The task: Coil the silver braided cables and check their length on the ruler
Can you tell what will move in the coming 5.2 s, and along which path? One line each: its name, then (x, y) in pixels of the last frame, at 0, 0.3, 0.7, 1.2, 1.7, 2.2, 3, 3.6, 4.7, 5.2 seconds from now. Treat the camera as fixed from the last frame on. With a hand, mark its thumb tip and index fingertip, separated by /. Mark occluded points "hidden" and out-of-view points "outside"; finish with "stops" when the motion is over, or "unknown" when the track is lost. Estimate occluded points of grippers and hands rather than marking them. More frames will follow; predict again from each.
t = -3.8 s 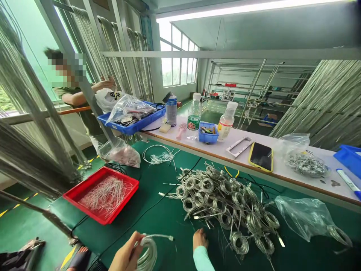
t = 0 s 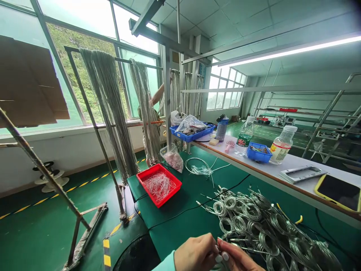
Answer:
coiled silver braided cable: (221, 263) (220, 265) (222, 270) outside (213, 270) outside outside outside outside outside
thin twist tie: hidden hidden hidden hidden (217, 242) (222, 245) (229, 263) outside outside outside
left hand: (221, 256)/(213, 256) (219, 258)/(214, 256) (223, 268)/(216, 263) (225, 262)/(217, 261) (219, 250)/(210, 252) (224, 260)/(216, 255) outside/(217, 267) outside outside outside

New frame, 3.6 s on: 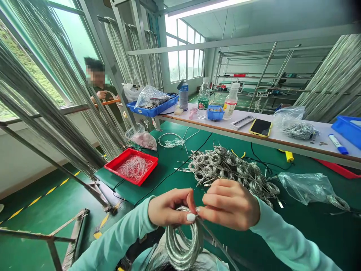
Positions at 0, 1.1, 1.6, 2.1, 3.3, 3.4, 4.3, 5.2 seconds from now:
coiled silver braided cable: (184, 239) (184, 251) (184, 246) (185, 238) (185, 234) (186, 235) (185, 235) (191, 203)
thin twist tie: (196, 214) (203, 243) (202, 236) (201, 217) (200, 212) (201, 213) (200, 220) (201, 199)
left hand: (197, 220)/(189, 214) (203, 254)/(193, 234) (200, 247)/(192, 231) (196, 224)/(192, 218) (197, 219)/(189, 212) (198, 220)/(190, 214) (201, 224)/(194, 217) (199, 201)/(195, 197)
right hand: (204, 210)/(200, 214) (206, 236)/(209, 235) (208, 235)/(206, 232) (212, 226)/(204, 227) (208, 215)/(204, 209) (212, 211)/(204, 210) (202, 216)/(207, 224) (200, 204)/(201, 199)

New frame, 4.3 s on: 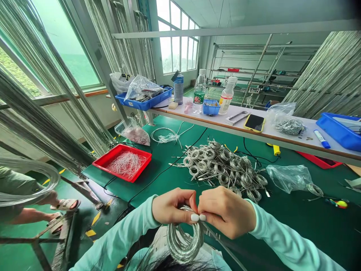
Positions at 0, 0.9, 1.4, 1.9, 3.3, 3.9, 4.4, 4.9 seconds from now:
coiled silver braided cable: (184, 235) (188, 200) (187, 205) (185, 203) (181, 193) (183, 192) (185, 200) (185, 195)
thin twist tie: (199, 218) (198, 196) (196, 198) (193, 200) hidden hidden hidden hidden
left hand: (201, 222)/(192, 215) (196, 198)/(193, 193) (196, 207)/(192, 201) (192, 204)/(189, 197) (193, 202)/(191, 203) (194, 204)/(193, 203) (197, 215)/(195, 215) (195, 203)/(193, 204)
right hand: (201, 214)/(206, 221) (197, 201)/(198, 195) (195, 200)/(201, 210) (195, 202)/(197, 200) (198, 193)/(197, 212) (198, 193)/(199, 212) (199, 211)/(202, 210) (197, 198)/(198, 210)

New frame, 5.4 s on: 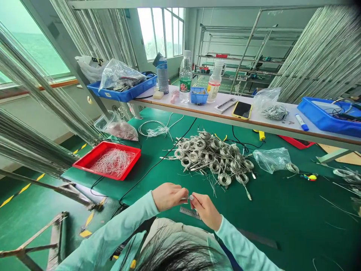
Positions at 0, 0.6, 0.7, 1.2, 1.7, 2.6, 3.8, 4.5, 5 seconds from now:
coiled silver braided cable: (185, 199) (181, 202) (182, 202) (188, 194) (193, 197) (190, 196) (184, 198) (184, 198) (184, 195)
left hand: (188, 202)/(184, 199) (191, 194)/(187, 184) (192, 191)/(185, 181) (195, 183)/(191, 179) (198, 186)/(197, 190) (188, 205)/(191, 203) (185, 206)/(185, 203) (184, 206)/(185, 203) (192, 203)/(191, 197)
right hand: (190, 196)/(193, 209) (189, 202)/(189, 190) (189, 203)/(190, 189) (200, 188)/(194, 193) (194, 200)/(195, 197) (197, 209)/(197, 208) (203, 206)/(204, 208) (204, 207)/(205, 206) (202, 195)/(203, 193)

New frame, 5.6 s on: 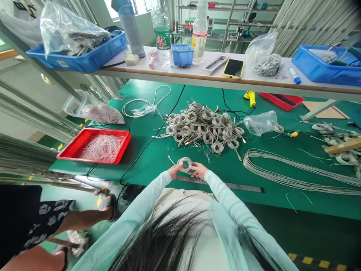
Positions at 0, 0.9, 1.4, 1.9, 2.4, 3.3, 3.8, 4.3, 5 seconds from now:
coiled silver braided cable: (185, 165) (182, 172) (182, 171) (183, 159) (185, 154) (176, 155) (165, 158) (167, 179) (184, 166)
left hand: (184, 162)/(186, 165) (180, 173)/(179, 175) (180, 172)/(179, 173) (180, 156)/(182, 158) (183, 158)/(184, 156) (166, 156)/(167, 158) (150, 157)/(153, 163) (160, 161)/(166, 170) (177, 162)/(181, 165)
right hand: (188, 165)/(188, 166) (189, 172)/(189, 172) (211, 167)/(211, 168) (183, 170)/(183, 165) (184, 174)/(188, 171) (182, 181)/(184, 192) (177, 189)/(175, 192) (189, 191)/(170, 171) (186, 166)/(183, 164)

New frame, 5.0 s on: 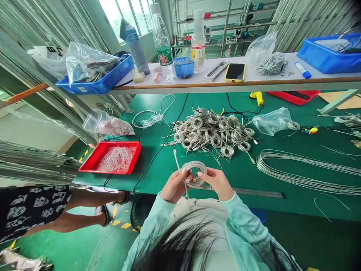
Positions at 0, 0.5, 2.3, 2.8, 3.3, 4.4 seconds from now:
left hand: (187, 170)/(191, 173) (198, 187)/(203, 179) (190, 187)/(190, 187) unknown
right hand: (196, 173)/(193, 171) (205, 171)/(199, 173) (194, 175)/(196, 175) (194, 175)/(196, 175) (194, 174)/(196, 175) (203, 188)/(205, 186)

